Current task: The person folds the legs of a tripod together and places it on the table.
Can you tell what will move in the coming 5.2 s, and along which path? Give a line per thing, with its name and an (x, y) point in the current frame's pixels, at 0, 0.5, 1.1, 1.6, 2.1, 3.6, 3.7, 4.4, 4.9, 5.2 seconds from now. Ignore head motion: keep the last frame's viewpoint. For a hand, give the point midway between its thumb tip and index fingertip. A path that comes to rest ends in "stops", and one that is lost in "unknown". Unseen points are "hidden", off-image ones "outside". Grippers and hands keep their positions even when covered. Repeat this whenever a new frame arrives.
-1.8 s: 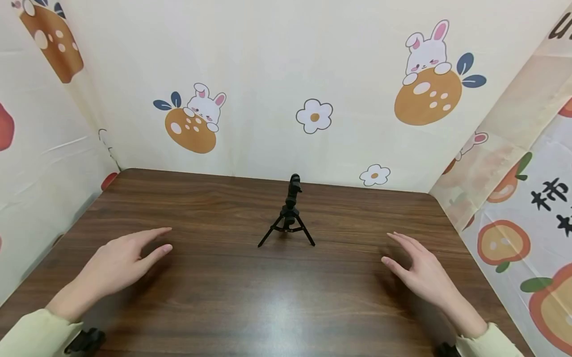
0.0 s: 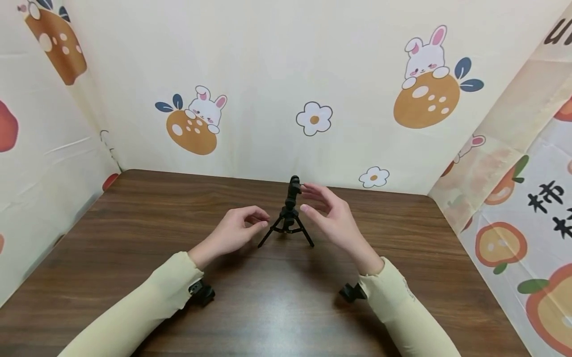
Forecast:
left hand: (267, 223) (277, 227) (279, 227) (281, 227) (282, 227) (286, 223) stops
right hand: (303, 195) (297, 184) (293, 185) (295, 184) (296, 186) (301, 222) (300, 226) (296, 236) stops

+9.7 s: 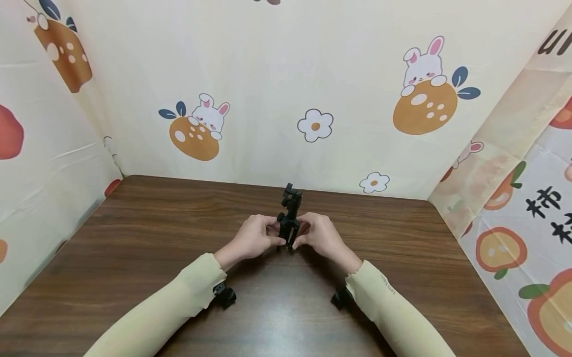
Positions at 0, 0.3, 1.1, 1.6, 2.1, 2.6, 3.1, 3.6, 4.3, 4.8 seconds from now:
right hand: (292, 235) (291, 235) (287, 240) (290, 244) (292, 250) (293, 249) (291, 240) stops

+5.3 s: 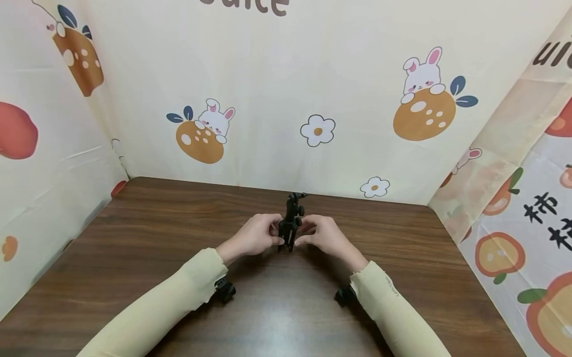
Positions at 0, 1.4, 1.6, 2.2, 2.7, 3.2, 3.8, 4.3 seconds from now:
small black tripod: (289, 223) (290, 221) (291, 222) (292, 228) (292, 231) (292, 231) (291, 235) (291, 236)
left hand: (283, 239) (278, 246) (274, 244) (263, 239) (263, 233) (263, 228) (261, 232) (261, 227)
right hand: (295, 235) (307, 198) (314, 199) (327, 216) (327, 227) (326, 232) (323, 235) (325, 228)

